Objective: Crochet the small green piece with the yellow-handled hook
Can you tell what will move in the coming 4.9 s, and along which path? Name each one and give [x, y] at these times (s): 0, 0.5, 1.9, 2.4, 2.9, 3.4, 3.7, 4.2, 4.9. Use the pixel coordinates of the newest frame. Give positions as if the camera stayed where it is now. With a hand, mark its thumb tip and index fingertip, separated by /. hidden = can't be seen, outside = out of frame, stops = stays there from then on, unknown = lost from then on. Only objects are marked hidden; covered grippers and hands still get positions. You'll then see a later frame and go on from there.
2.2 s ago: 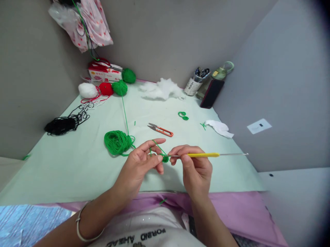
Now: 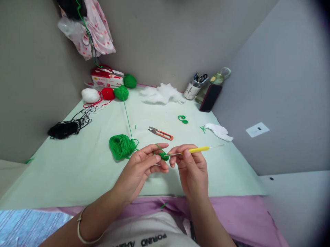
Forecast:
yellow-handled crochet hook: [196, 150] [193, 178] [195, 152] [185, 180] [190, 178] [193, 153] [197, 151] [181, 187] [205, 158]
small green crochet piece: [164, 157] [160, 157] [167, 170] [162, 163] [167, 165] [165, 159] [166, 159] [164, 160] [163, 155]
left hand: [167, 155]/[168, 146] [165, 157]/[164, 145] [174, 171]/[178, 154] [169, 155]/[166, 143] [171, 156]/[169, 144] [170, 157]/[169, 146] [170, 156]/[169, 147] [170, 156]/[168, 144] [169, 153]/[169, 145]
right hand: [184, 149]/[178, 153] [172, 165]/[163, 161] [187, 151]/[183, 159] [170, 163]/[162, 159] [175, 160]/[170, 157] [180, 151]/[175, 153] [187, 150]/[179, 154] [173, 165]/[164, 161] [184, 155]/[177, 156]

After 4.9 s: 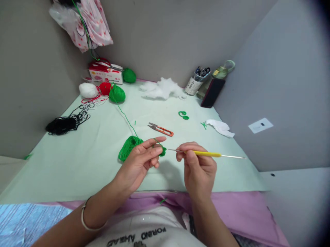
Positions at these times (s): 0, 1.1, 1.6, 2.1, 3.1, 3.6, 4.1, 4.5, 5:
yellow-handled crochet hook: [205, 154] [204, 168] [198, 156] [199, 155] [177, 186] [187, 174] [198, 152] [244, 151] [214, 142]
small green crochet piece: [162, 151] [162, 154] [167, 156] [164, 154] [164, 155] [163, 155] [167, 155] [253, 161] [201, 159]
loose green yarn bundle: [129, 148] [129, 148] [129, 148] [129, 148] [129, 148] [129, 148] [129, 148] [130, 138] [79, 102]
left hand: [168, 149]/[168, 140] [165, 156]/[166, 145] [170, 153]/[169, 140] [168, 150]/[169, 141] [169, 154]/[167, 140] [170, 151]/[170, 140] [172, 158]/[172, 144] [132, 128]/[130, 122] [139, 124]/[144, 117]
right hand: [184, 150]/[176, 152] [180, 160]/[171, 158] [182, 151]/[174, 153] [181, 151]/[174, 151] [171, 161]/[162, 159] [171, 157]/[165, 152] [181, 149]/[173, 152] [251, 147]/[260, 149] [210, 141]/[203, 146]

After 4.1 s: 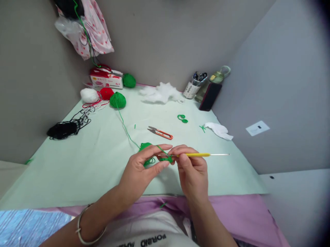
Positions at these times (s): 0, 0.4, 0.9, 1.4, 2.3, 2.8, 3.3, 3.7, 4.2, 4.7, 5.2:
yellow-handled crochet hook: [196, 155] [240, 154] [211, 145] [203, 151] [198, 159] [203, 163] [208, 166] [195, 155] [197, 157] [206, 167] [205, 164]
small green crochet piece: [167, 158] [249, 163] [199, 162] [180, 160] [166, 156] [163, 156] [160, 152] [164, 155] [165, 158] [163, 158] [162, 158]
loose green yarn bundle: [147, 152] [131, 142] [82, 109] stops
left hand: [171, 161]/[172, 148] [132, 132]/[130, 126] [140, 128]/[144, 122] [128, 129]/[157, 160] [167, 151]/[169, 144] [163, 150]/[164, 144] [164, 150]/[163, 140] [169, 154]/[167, 143] [167, 154]/[167, 154] [165, 151]/[166, 152] [164, 151]/[165, 152]
right hand: [180, 153]/[172, 155] [247, 150]/[256, 152] [207, 144]/[201, 149] [194, 148]/[186, 152] [181, 154]/[176, 153] [184, 159]/[176, 157] [182, 158]/[175, 156] [179, 152]/[172, 152] [180, 152]/[173, 152] [187, 156]/[179, 154] [186, 157]/[178, 156]

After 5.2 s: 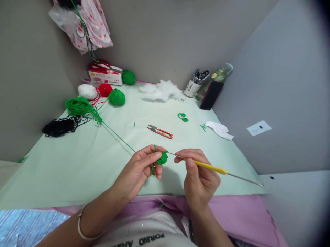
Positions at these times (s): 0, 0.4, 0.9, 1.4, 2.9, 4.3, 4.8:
yellow-handled crochet hook: [208, 166] [206, 167] [196, 166] [194, 151] [193, 159] [182, 180] [205, 157]
left hand: [165, 151]/[166, 151] [165, 153]/[165, 153] [172, 160]/[167, 144] [166, 152]/[166, 146] [168, 153]/[168, 143] [166, 151]/[166, 141] [164, 150]/[163, 148]
right hand: [188, 158]/[180, 157] [185, 159]/[178, 157] [175, 159]/[170, 158] [184, 150]/[176, 154] [178, 153]/[172, 154] [174, 160]/[166, 156] [188, 152]/[181, 154]

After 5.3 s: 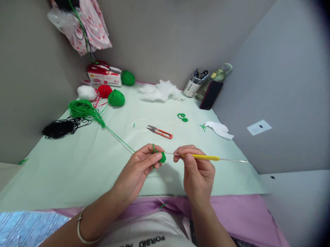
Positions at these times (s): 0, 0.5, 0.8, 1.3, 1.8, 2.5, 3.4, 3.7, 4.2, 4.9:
yellow-handled crochet hook: [202, 157] [201, 159] [204, 160] [202, 160] [203, 169] [202, 157] [203, 168] [203, 171] [203, 166] [204, 167]
left hand: [164, 153]/[163, 153] [165, 153]/[163, 153] [165, 153]/[163, 154] [166, 153]/[163, 155] [166, 154]/[163, 158] [169, 156]/[167, 154] [166, 155]/[162, 157] [170, 157]/[168, 151] [170, 158]/[169, 148] [165, 155]/[165, 153]
right hand: [187, 153]/[179, 155] [185, 155]/[177, 157] [186, 156]/[179, 158] [186, 156]/[178, 158] [183, 161]/[175, 162] [187, 154]/[181, 158] [183, 161]/[176, 162] [182, 162]/[174, 162] [183, 160]/[176, 160] [186, 161]/[177, 160]

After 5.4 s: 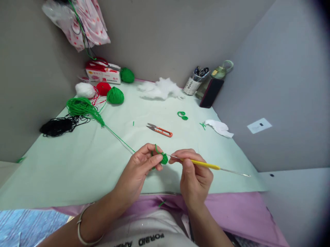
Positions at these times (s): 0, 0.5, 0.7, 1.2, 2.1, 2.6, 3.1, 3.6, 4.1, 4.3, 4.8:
yellow-handled crochet hook: [204, 164] [202, 164] [202, 164] [178, 190] [190, 163] [192, 160] [197, 152] [174, 189] [191, 168] [196, 167] [194, 152]
left hand: [166, 153]/[162, 155] [166, 154]/[161, 155] [165, 154]/[161, 156] [170, 159]/[167, 144] [166, 154]/[165, 140] [165, 152]/[165, 139] [162, 150]/[165, 139] [166, 156]/[163, 140] [166, 153]/[164, 139] [164, 151]/[165, 143] [164, 153]/[166, 143]
right hand: [185, 158]/[176, 158] [183, 158]/[176, 159] [185, 158]/[177, 159] [171, 164]/[163, 160] [173, 158]/[169, 155] [175, 155]/[171, 153] [186, 150]/[175, 154] [166, 166]/[158, 159] [170, 158]/[162, 156] [177, 158]/[169, 154] [183, 149]/[174, 151]

